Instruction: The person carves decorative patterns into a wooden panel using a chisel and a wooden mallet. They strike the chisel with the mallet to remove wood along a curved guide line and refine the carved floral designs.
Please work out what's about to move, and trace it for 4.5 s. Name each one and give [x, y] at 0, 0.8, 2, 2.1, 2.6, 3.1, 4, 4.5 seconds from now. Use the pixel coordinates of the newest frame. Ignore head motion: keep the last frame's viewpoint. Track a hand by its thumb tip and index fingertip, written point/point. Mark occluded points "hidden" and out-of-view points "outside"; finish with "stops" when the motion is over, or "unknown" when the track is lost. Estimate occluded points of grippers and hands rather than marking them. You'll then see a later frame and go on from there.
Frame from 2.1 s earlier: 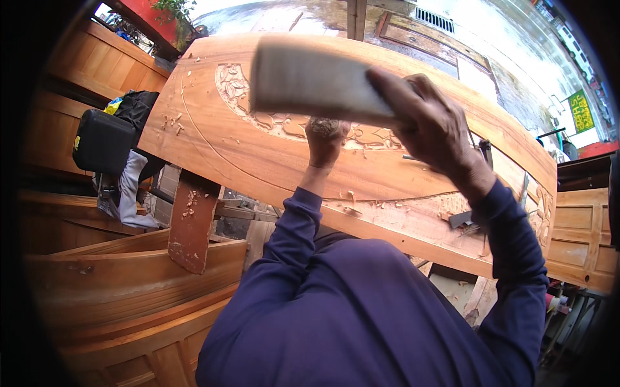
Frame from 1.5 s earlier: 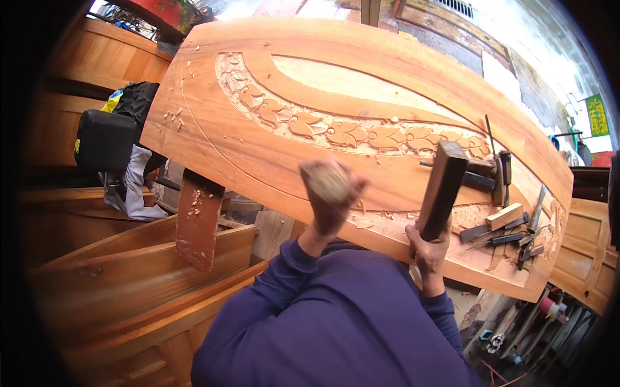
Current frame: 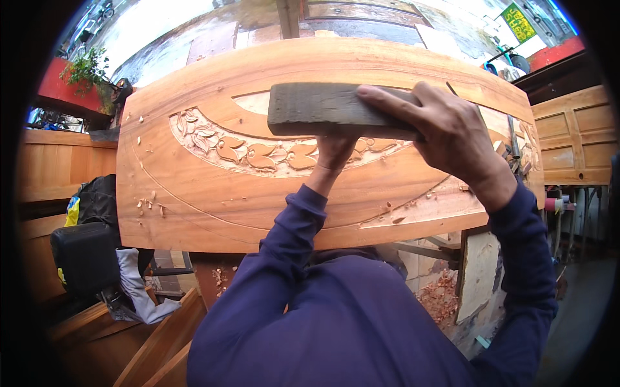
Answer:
dark wooden block mallet: [349, 110] [590, 112] [525, 93] [439, 82] [437, 102] [513, 80] [413, 74] [557, 89]
wide chisel with thick wooden handle: hidden [340, 111] [338, 121] [342, 112] [322, 134] [326, 127] [349, 92] [349, 108]
left hand: [365, 120]/[352, 104] [365, 105]/[354, 108] [360, 112]/[352, 112] [366, 112]/[357, 105] [343, 116]/[332, 119] [348, 108]/[340, 113] [373, 84]/[367, 89] [374, 100]/[365, 103]
right hand: [409, 116]/[370, 86] [559, 97]/[571, 64] [484, 90]/[493, 59] [444, 99]/[428, 70] [451, 142]/[463, 105] [480, 100]/[499, 75] [440, 115]/[445, 74] [522, 84]/[535, 59]

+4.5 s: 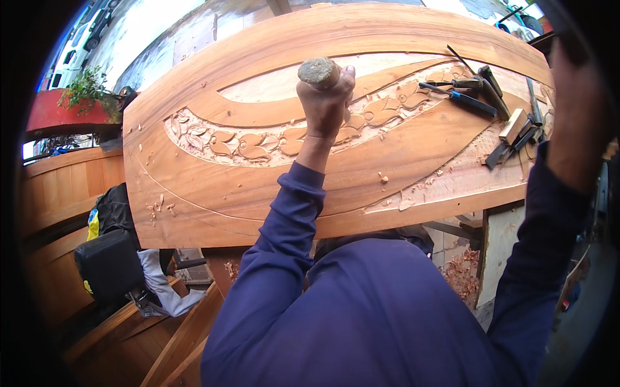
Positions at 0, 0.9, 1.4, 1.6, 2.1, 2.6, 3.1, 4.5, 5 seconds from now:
dark wooden block mallet: hidden [563, 70] [497, 12] [487, 18] [347, 103] [420, 165] [420, 165] [472, 163] [466, 164]
wide chisel with thick wooden handle: [325, 85] [327, 90] [331, 90] [322, 103] [287, 121] [410, 115] [438, 92] [343, 201] [352, 198]
long thin gouge with dark handle: [477, 77] [477, 77] [477, 77] [477, 77] [477, 77] [477, 77] [484, 71] [498, 76] [498, 76]
left hand: [353, 72]/[343, 76] [354, 82]/[343, 87] [358, 90]/[345, 95] [350, 93]/[341, 96] [320, 109]/[310, 103] [436, 109]/[442, 83] [448, 96]/[450, 86] [360, 198]/[348, 162] [371, 200]/[371, 160]

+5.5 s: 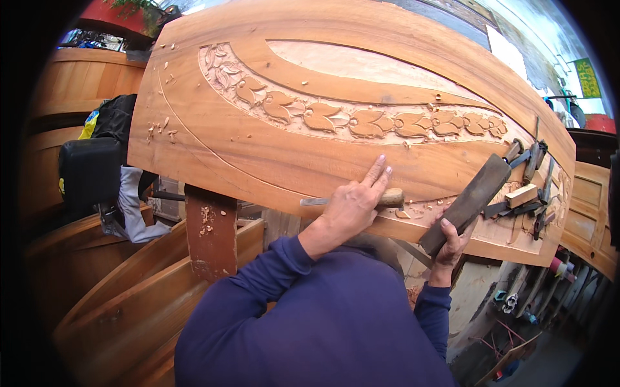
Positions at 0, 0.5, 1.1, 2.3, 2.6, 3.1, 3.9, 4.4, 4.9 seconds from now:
dark wooden block mallet: [466, 205] [462, 202] [465, 203] [476, 222] [476, 217] [509, 223] [526, 172] [514, 143] [504, 130]
wide chisel with thick wooden handle: [356, 200] [372, 196] [363, 185] [348, 186] [352, 188] [442, 162] [441, 128] [442, 125] [438, 124]
left hand: [368, 211]/[387, 169] [387, 198]/[388, 157] [380, 185]/[382, 148] [361, 197]/[384, 160] [364, 199]/[383, 162] [477, 184]/[475, 152] [479, 137]/[465, 115] [482, 135]/[466, 107] [474, 130]/[463, 107]
right hand: [447, 221]/[465, 200] [442, 221]/[461, 199] [444, 222]/[462, 203] [438, 228]/[475, 230] [436, 227]/[476, 228] [481, 227]/[500, 215] [504, 190]/[518, 172] [493, 163]/[512, 147] [489, 157]/[507, 134]

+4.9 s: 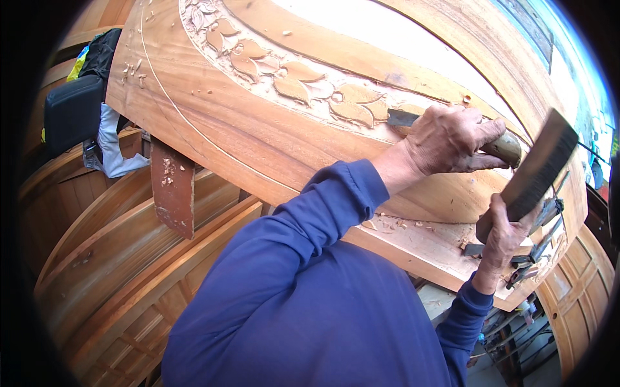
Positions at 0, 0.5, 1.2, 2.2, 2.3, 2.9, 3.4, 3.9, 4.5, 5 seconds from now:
dark wooden block mallet: [531, 176] [526, 161] [527, 145] [539, 171] [542, 173] [529, 101] [560, 135] [559, 159] [537, 127] [556, 122]
wide chisel with thick wooden handle: [455, 134] [456, 132] [454, 121] [448, 138] [450, 135] [439, 88] [466, 174] [455, 113] [453, 111] [451, 106]
left hand: [498, 164]/[497, 129] [498, 165]/[498, 125] [495, 146]/[497, 103] [484, 171]/[495, 132] [487, 169]/[497, 129] [491, 101]/[472, 47] [510, 199]/[526, 149] [502, 133]/[499, 89] [496, 134]/[497, 82] [498, 125]/[489, 73]
right hand: [500, 197]/[532, 182] [490, 190]/[527, 172] [499, 180]/[534, 164] [501, 193]/[540, 182] [504, 193]/[543, 184] [512, 151]/[548, 125] [521, 176]/[557, 155] [531, 177]/[554, 164] [509, 164]/[542, 140] [521, 159]/[558, 136]

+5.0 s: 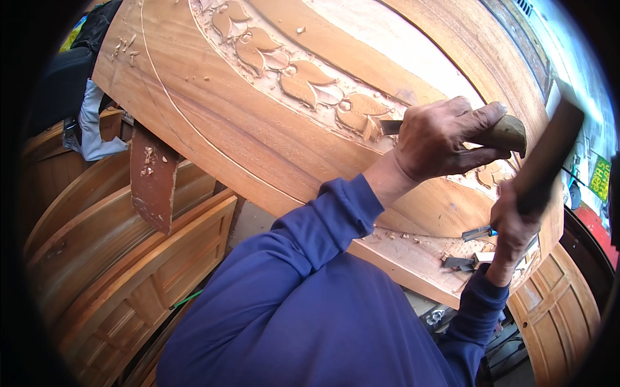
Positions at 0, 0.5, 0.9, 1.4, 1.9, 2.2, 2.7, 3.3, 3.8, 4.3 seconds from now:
dark wooden block mallet: [547, 155] [534, 125] [501, 219] [452, 272] [436, 289] [447, 287] [458, 262] [470, 269] [466, 268] [452, 260]
wide chisel with thick wooden handle: [455, 131] [452, 118] [342, 130] [384, 229] [436, 186] [438, 183] [438, 179] [438, 178] [433, 178] [425, 183]
left hand: [495, 154]/[498, 107] [489, 136]/[485, 89] [388, 136]/[393, 88] [402, 269]/[417, 239] [449, 242]/[451, 204] [454, 237]/[455, 199] [454, 230]/[463, 196] [454, 228]/[460, 193] [447, 235]/[452, 196] [427, 241]/[445, 203]
right hand: [509, 184]/[547, 167] [496, 172]/[536, 148] [456, 238]/[494, 223] [417, 275]/[450, 273] [401, 289]/[434, 288] [412, 287]/[445, 287] [421, 249]/[461, 255] [432, 249]/[471, 261] [428, 258]/[462, 268] [408, 253]/[447, 269]

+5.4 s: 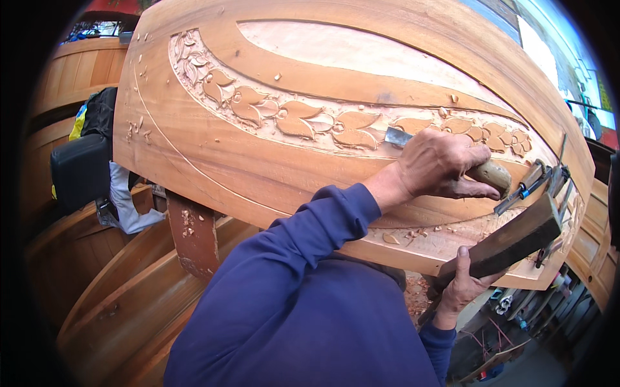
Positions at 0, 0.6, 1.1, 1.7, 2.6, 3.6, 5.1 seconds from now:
dark wooden block mallet: [502, 244] [515, 206] [536, 218] [520, 201] [489, 240] [513, 233] [508, 275]
wide chisel with thick wooden handle: [450, 158] [448, 154] [448, 154] [440, 151] [421, 174] [441, 159] [415, 175]
left hand: [490, 199]/[471, 164] [488, 192]/[471, 156] [486, 195]/[475, 156] [477, 194]/[467, 152] [435, 232]/[439, 184] [478, 205]/[456, 165] [423, 240]/[432, 187]
right hand: [466, 251]/[503, 244] [474, 218]/[509, 207] [501, 224]/[539, 216] [480, 218]/[521, 210] [435, 238]/[480, 234] [466, 232]/[506, 225] [442, 251]/[483, 242]

